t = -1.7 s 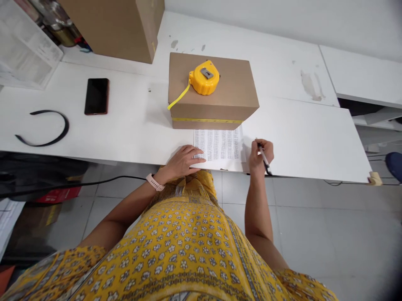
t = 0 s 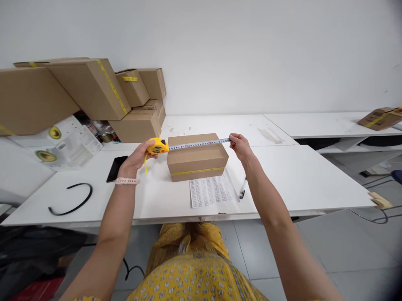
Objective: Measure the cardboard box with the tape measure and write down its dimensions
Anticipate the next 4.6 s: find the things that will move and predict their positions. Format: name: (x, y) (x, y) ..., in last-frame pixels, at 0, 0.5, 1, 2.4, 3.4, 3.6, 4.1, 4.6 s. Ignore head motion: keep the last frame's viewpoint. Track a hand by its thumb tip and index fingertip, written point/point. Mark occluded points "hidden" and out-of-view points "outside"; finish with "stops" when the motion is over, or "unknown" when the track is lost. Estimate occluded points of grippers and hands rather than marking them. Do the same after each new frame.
yellow tape measure: (158, 147) (157, 151) (157, 149) (156, 146) (153, 150) (178, 183) (204, 179) (205, 180)
left hand: (156, 141)/(162, 143) (154, 144)/(158, 146) (155, 143)/(160, 146) (155, 139)/(160, 141) (152, 150)/(156, 145) (179, 188)/(183, 170) (203, 170)/(205, 173) (204, 171)/(206, 174)
right hand: (228, 135)/(232, 136) (218, 141)/(221, 145) (219, 142)/(220, 147) (215, 142)/(215, 140) (220, 138)/(223, 144) (217, 128)/(218, 132) (195, 131)/(198, 134) (194, 130)/(198, 134)

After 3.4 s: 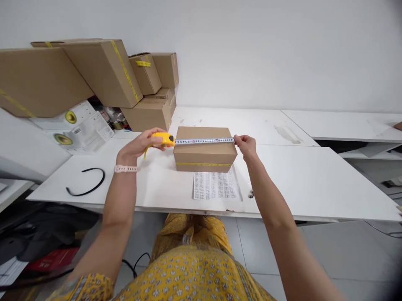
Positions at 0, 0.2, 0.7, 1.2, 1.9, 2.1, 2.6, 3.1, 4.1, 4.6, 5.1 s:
brown cardboard box with yellow tape: (204, 150) (204, 150) (204, 150) (204, 150) (208, 149) (210, 143) (209, 138) (209, 138) (207, 157) (209, 154) (209, 154)
yellow tape measure: (163, 140) (186, 176) (212, 174) (214, 175) (171, 150) (177, 147) (213, 186) (216, 189) (201, 208) (211, 229) (194, 165)
left hand: (164, 141)/(168, 136) (190, 182)/(194, 164) (217, 166)/(217, 169) (218, 167)/(219, 170) (175, 146)/(174, 144) (184, 146)/(179, 139) (220, 190)/(214, 179) (222, 193)/(217, 181) (208, 224)/(206, 196) (216, 253)/(221, 210) (203, 183)/(193, 155)
right hand: (234, 134)/(237, 140) (233, 122)/(233, 127) (208, 123)/(210, 127) (207, 122)/(210, 127) (231, 135)/(233, 134) (232, 123)/(230, 127) (232, 124)/(224, 113) (228, 126)/(218, 119) (224, 162)/(220, 156) (278, 190)/(266, 184) (256, 189)/(257, 186)

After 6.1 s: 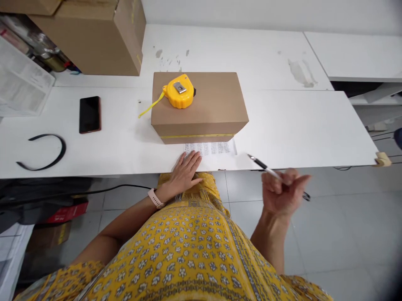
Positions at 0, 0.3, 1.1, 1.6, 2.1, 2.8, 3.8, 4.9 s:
black and clear pen: (276, 176) (230, 163) (233, 155) stops
right hand: (311, 177)/(283, 183) (223, 156)/(222, 160) (210, 151)/(215, 157) stops

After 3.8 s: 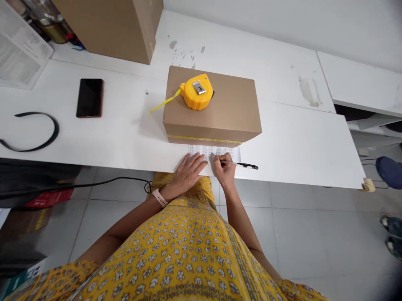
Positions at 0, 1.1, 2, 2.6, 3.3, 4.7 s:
black and clear pen: (237, 164) (237, 163) (241, 162) (238, 162) (240, 163) (254, 149)
left hand: (201, 174)/(206, 163) (201, 174)/(206, 162) (201, 174)/(207, 163) (201, 174)/(207, 163) (201, 174)/(207, 162) (206, 125)/(204, 103)
right hand: (216, 156)/(219, 163) (216, 156)/(220, 163) (219, 155)/(223, 163) (216, 156)/(221, 163) (218, 155)/(223, 163) (269, 150)/(264, 140)

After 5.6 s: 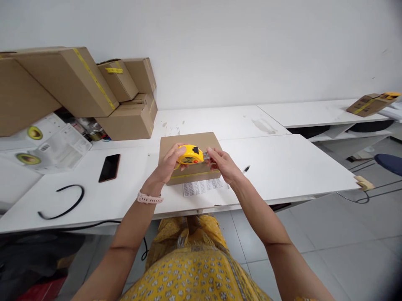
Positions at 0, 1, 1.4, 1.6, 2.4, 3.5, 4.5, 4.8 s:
brown cardboard box with yellow tape: (190, 156) (190, 156) (190, 156) (190, 156) (190, 156) (190, 156) (186, 155) (185, 144)
yellow tape measure: (190, 155) (144, 151) (143, 151) (143, 151) (142, 150) (194, 182) (151, 160) (168, 167)
left hand: (187, 148)/(190, 148) (140, 144)/(143, 148) (139, 143)/(145, 148) (139, 143)/(145, 147) (137, 143)/(142, 147) (190, 175)/(197, 175) (154, 159)/(151, 153) (174, 168)/(168, 158)
right hand: (207, 147)/(208, 159) (210, 142)/(216, 150) (209, 143)/(216, 151) (209, 143)/(216, 152) (208, 143)/(215, 151) (188, 133)/(191, 136) (209, 132)/(212, 136) (203, 123)/(198, 125)

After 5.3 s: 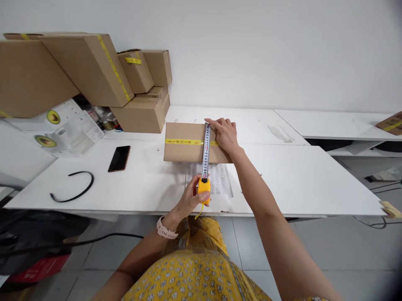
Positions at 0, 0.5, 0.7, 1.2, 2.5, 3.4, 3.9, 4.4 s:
brown cardboard box with yellow tape: (198, 143) (198, 143) (197, 143) (197, 141) (197, 162) (197, 162) (204, 143) (204, 144)
yellow tape measure: (204, 190) (208, 189) (207, 190) (176, 180) (194, 202) (188, 136) stops
black and clear pen: (244, 191) (244, 191) (244, 191) (244, 191) (244, 191) (244, 191) (244, 191) (251, 183)
left hand: (211, 192)/(208, 180) (215, 195)/(210, 182) (215, 196)/(210, 182) (184, 191)/(179, 171) (196, 222)/(194, 179) (165, 162)/(162, 151) (181, 139)/(180, 132) (202, 201)/(201, 185)
right hand: (215, 127)/(205, 120) (215, 127)/(204, 122) (215, 127)/(204, 122) (215, 123)/(210, 120) (218, 187)/(213, 183) (239, 174)/(228, 165) (238, 147)/(226, 142) (248, 176)/(256, 175)

